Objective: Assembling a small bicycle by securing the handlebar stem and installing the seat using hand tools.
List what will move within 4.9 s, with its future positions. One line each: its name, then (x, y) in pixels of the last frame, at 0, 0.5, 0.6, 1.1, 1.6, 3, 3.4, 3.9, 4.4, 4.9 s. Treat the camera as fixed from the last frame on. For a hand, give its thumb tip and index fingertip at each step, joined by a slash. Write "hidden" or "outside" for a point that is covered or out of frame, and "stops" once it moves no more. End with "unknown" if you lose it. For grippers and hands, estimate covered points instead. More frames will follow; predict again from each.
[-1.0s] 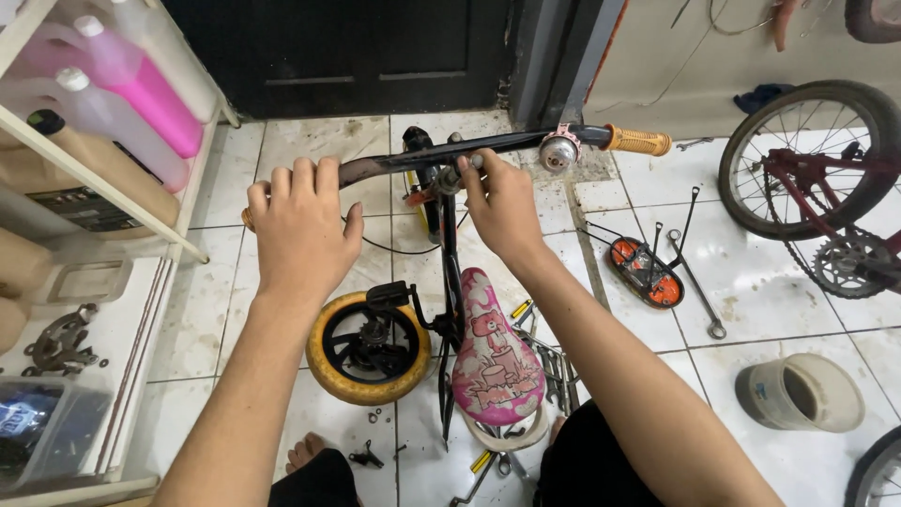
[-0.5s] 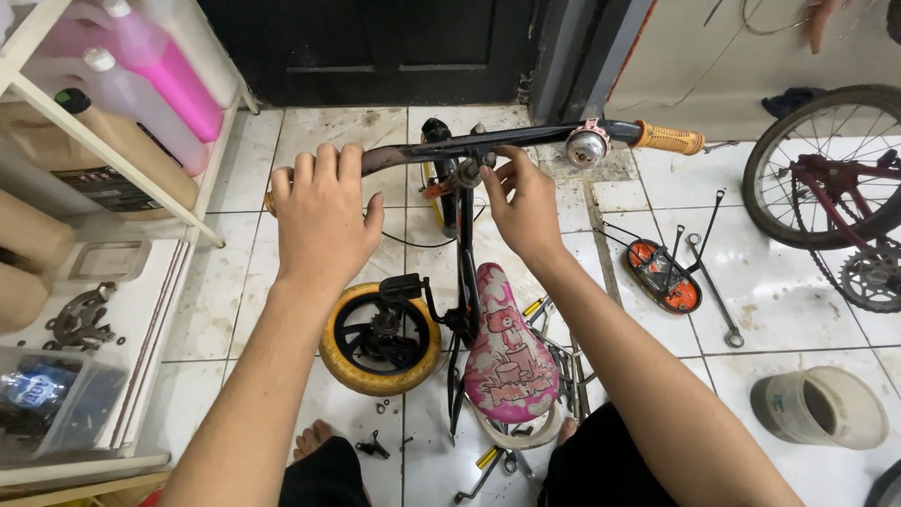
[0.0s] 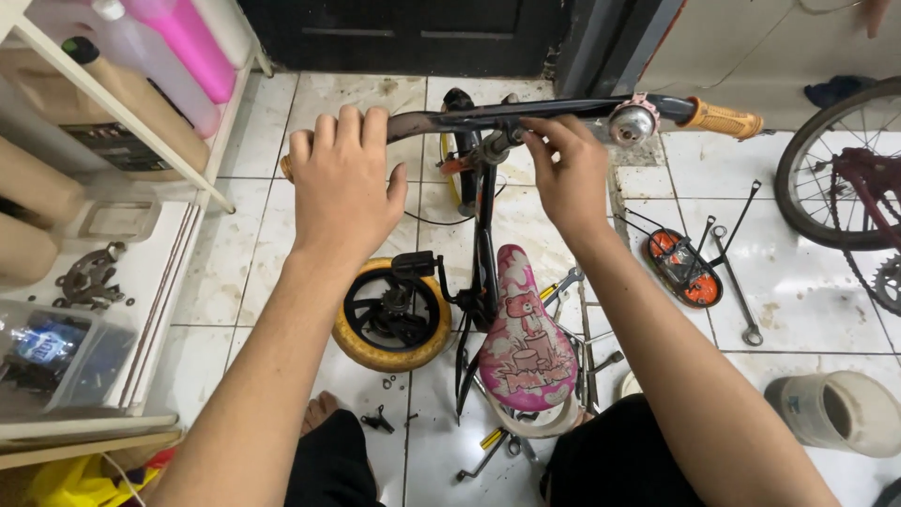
left hand: (393, 168)/(380, 121) (395, 157)/(376, 112) (396, 160)/(378, 115) (399, 169)/(383, 98) (502, 244)/(512, 214) (509, 356)/(552, 342) (508, 358)/(545, 341) (502, 350)/(539, 336) stops
right hand: (528, 133)/(522, 123) (520, 146)/(524, 123) (525, 139)/(516, 126) (509, 156)/(539, 125) (518, 279)/(539, 278) (499, 413)/(506, 399) (499, 418)/(500, 405) (496, 445)/(501, 452) (506, 444)/(509, 468) (509, 481)/(513, 491)

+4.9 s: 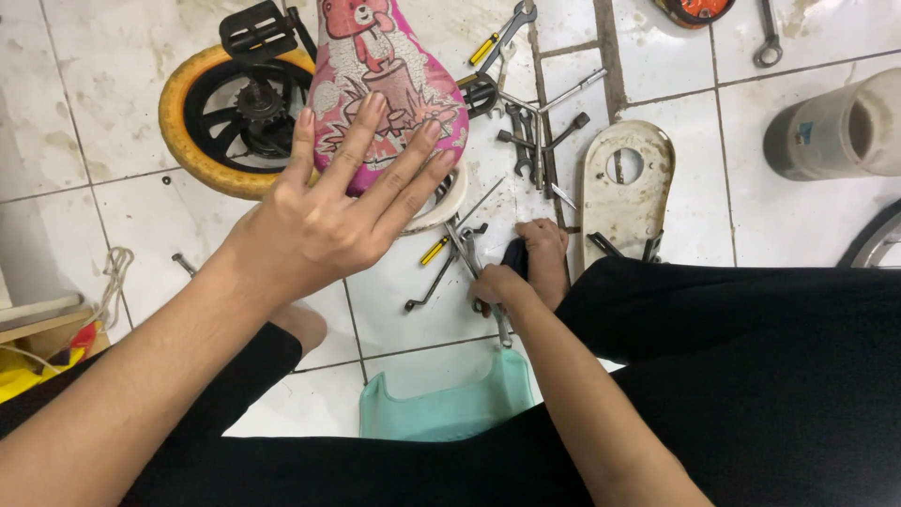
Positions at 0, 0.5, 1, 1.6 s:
small black bicycle with pink seat: (352, 25) (373, 31) (357, 25) (359, 15)
left hand: (395, 185)/(448, 149) (410, 182)/(468, 146) (416, 180)/(464, 132) (422, 213)/(471, 141)
right hand: (477, 293)/(484, 298) (477, 294)/(482, 305) (478, 288)/(481, 285) (486, 211)/(500, 175)

